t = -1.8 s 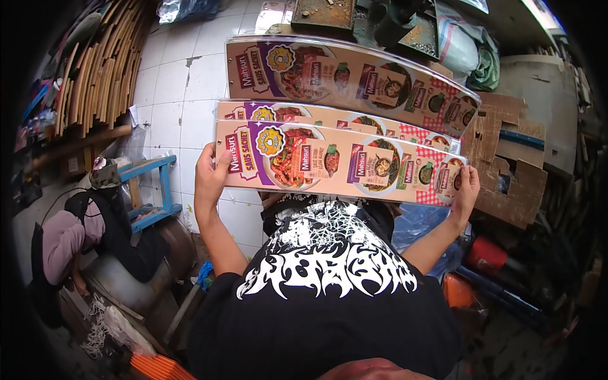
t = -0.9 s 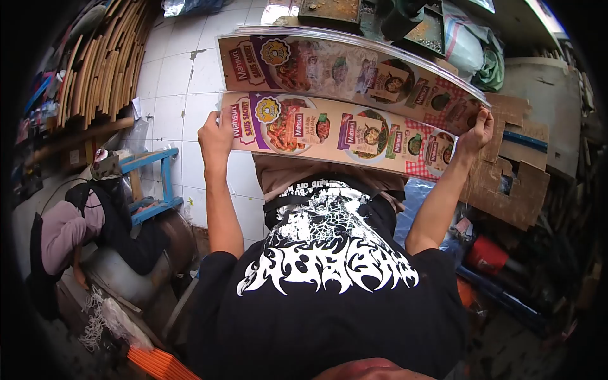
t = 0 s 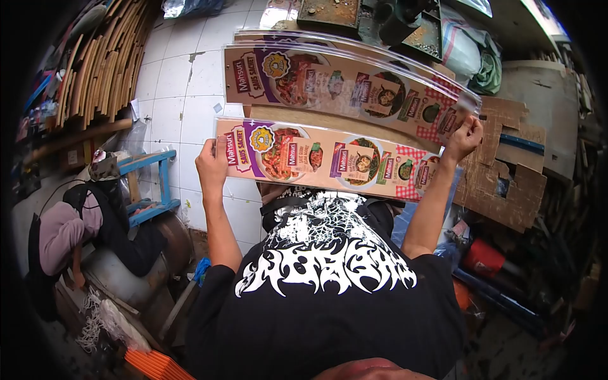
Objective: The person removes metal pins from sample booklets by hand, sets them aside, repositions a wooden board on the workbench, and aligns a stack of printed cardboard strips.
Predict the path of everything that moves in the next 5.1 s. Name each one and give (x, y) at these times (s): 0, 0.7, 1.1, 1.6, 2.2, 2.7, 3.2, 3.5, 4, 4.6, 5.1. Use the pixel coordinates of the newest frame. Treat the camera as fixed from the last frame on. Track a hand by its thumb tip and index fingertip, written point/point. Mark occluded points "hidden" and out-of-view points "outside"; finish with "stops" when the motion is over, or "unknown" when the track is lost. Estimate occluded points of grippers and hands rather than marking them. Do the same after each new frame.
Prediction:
printed Mahsuri cardboard strip: (331, 159) (331, 159) (330, 156) (356, 160) (381, 204) (373, 208) (364, 205) (365, 204) (362, 198) (373, 189) (373, 190)
left hand: (223, 136)/(221, 148) (220, 138)/(218, 141) (216, 138)/(211, 139) (222, 162)/(213, 130) (341, 191)/(353, 142) (343, 206)/(361, 151) (335, 218)/(360, 157) (333, 211)/(351, 158) (335, 211)/(350, 167) (323, 236)/(339, 178) (316, 237)/(324, 191)
right hand: (469, 116)/(468, 117) (451, 171)/(447, 171) (453, 174)/(449, 173) (478, 192)/(474, 190) (373, 182)/(380, 173) (374, 177)/(382, 173) (366, 185)/(377, 185) (366, 185)/(378, 184) (356, 196)/(365, 195) (330, 231)/(340, 224) (329, 230)/(341, 229)

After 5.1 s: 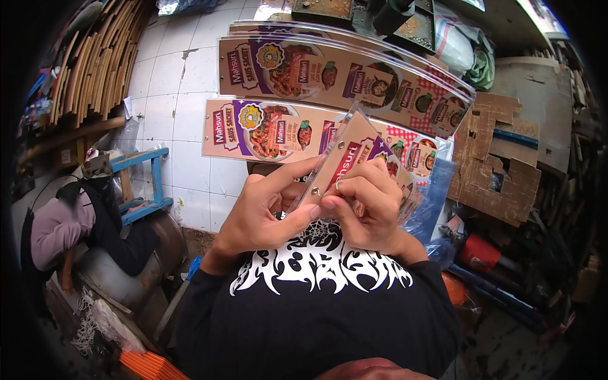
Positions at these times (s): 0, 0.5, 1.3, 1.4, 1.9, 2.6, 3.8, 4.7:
printed Mahsuri cardboard strip: (369, 169) (363, 166) (362, 164) (356, 163) (373, 182) (367, 195) (346, 213) (349, 203)
left hand: (311, 207)/(318, 157) (310, 197)/(310, 163) (308, 202)/(310, 174) (303, 194)/(304, 175) (289, 153)/(286, 158) (291, 156)/(292, 149) (298, 168)/(303, 164) (328, 172)/(334, 162)
right hand: (325, 199)/(338, 196) (325, 200)/(334, 193) (322, 198)/(331, 189) (333, 207)/(343, 196) (387, 159)/(390, 161) (369, 166)/(374, 165) (353, 189)/(358, 186) (340, 171)/(347, 166)

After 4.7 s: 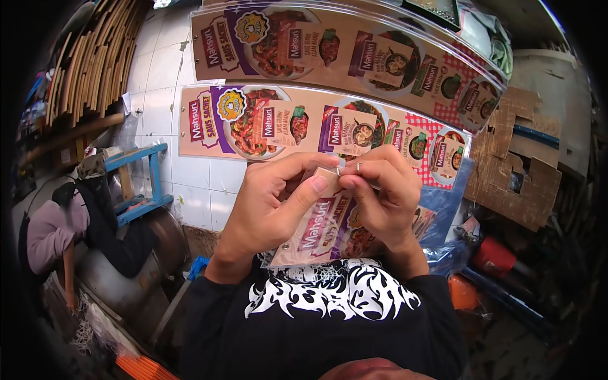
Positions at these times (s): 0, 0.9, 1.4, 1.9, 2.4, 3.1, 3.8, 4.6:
printed Mahsuri cardboard strip: (353, 226) (349, 228) (371, 215) (407, 232) (419, 233) (408, 200) (395, 204) (382, 206)
left hand: (322, 180)/(332, 164) (328, 205)/(330, 141) (288, 179)/(285, 130) (298, 207)/(281, 199) (305, 192)/(288, 193) (221, 140)/(228, 128) (331, 149)/(335, 133) (327, 134)/(328, 103)
right hand: (341, 177)/(352, 171) (359, 196)/(370, 195) (388, 170)/(391, 175) (382, 192)/(394, 189) (399, 199)/(408, 198) (442, 163)/(442, 163) (425, 156)/(428, 157) (407, 162)/(411, 162)

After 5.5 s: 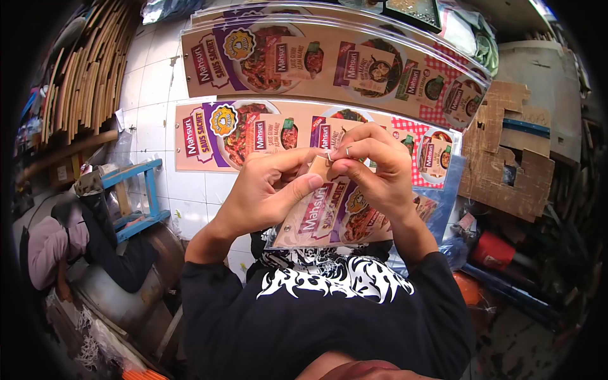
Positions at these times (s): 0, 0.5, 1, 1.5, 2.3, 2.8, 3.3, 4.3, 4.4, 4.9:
printed Mahsuri cardboard strip: (361, 214) (361, 214) (353, 205) (361, 207) (379, 196) (386, 208) (389, 192) (352, 52) (351, 52) (344, 66)
left hand: (318, 180)/(327, 158) (319, 186)/(317, 179) (265, 171)/(269, 157) (280, 174)/(288, 155) (305, 129)/(299, 130) (174, 81)/(190, 79) (246, 122)/(268, 98) (176, 48)/(184, 37) (175, 43)/(187, 34) (191, 55)/(177, 52)
right hand: (333, 168)/(336, 154) (335, 170)/(344, 161) (386, 157)/(395, 159) (385, 171)/(389, 174) (410, 164)/(416, 167) (414, 171)/(418, 174) (420, 159)/(424, 162) (500, 110)/(492, 102) (499, 112)/(492, 104) (492, 119)/(483, 112)

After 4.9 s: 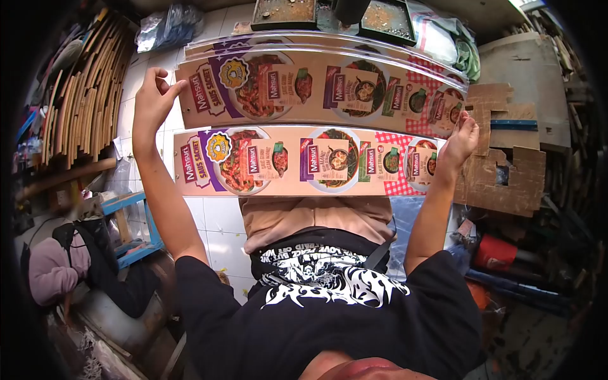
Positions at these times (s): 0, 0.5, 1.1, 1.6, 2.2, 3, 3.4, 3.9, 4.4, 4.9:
printed Mahsuri cardboard strip: (306, 161) (302, 162) (298, 156) (318, 168) (349, 206) (336, 204) (332, 206) (325, 209) (333, 209) (331, 191)
left hand: (185, 85)/(172, 82) (183, 158)/(171, 152) (174, 149)/(164, 144) (172, 174)/(160, 141) (302, 190)/(307, 154) (305, 192)/(309, 151) (302, 201)/(308, 157) (302, 209)/(314, 158) (299, 201)/(304, 166) (299, 212)/(305, 171)
right hand: (473, 119)/(464, 115) (450, 156)/(442, 157) (448, 159)/(442, 163) (475, 168)/(469, 167) (347, 182)/(348, 171) (325, 177)/(330, 167) (323, 178)/(330, 171) (325, 183)/(332, 178) (327, 187)/(338, 181) (313, 199)/(319, 193)

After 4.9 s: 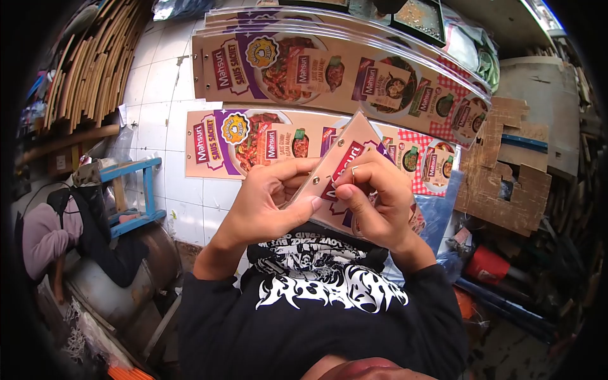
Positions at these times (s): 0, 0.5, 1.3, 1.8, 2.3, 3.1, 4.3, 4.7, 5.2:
printed Mahsuri cardboard strip: (356, 185) (359, 177) (359, 177) (356, 178) (356, 178) (348, 182) (326, 246) (318, 241) (319, 239)
left hand: (320, 203)/(330, 159) (317, 202)/(326, 167) (318, 204)/(323, 163) (314, 202)/(321, 163) (317, 204)/(324, 164) (310, 197)/(316, 167) (280, 184)/(284, 175) (285, 191)/(290, 169) (283, 192)/(300, 151)
right hand: (336, 191)/(344, 185) (331, 193)/(341, 188) (333, 194)/(343, 190) (333, 192)/(339, 188) (334, 198)/(343, 189) (336, 195)/(347, 186) (329, 240)/(328, 227) (307, 205)/(313, 198) (306, 201)/(313, 194)

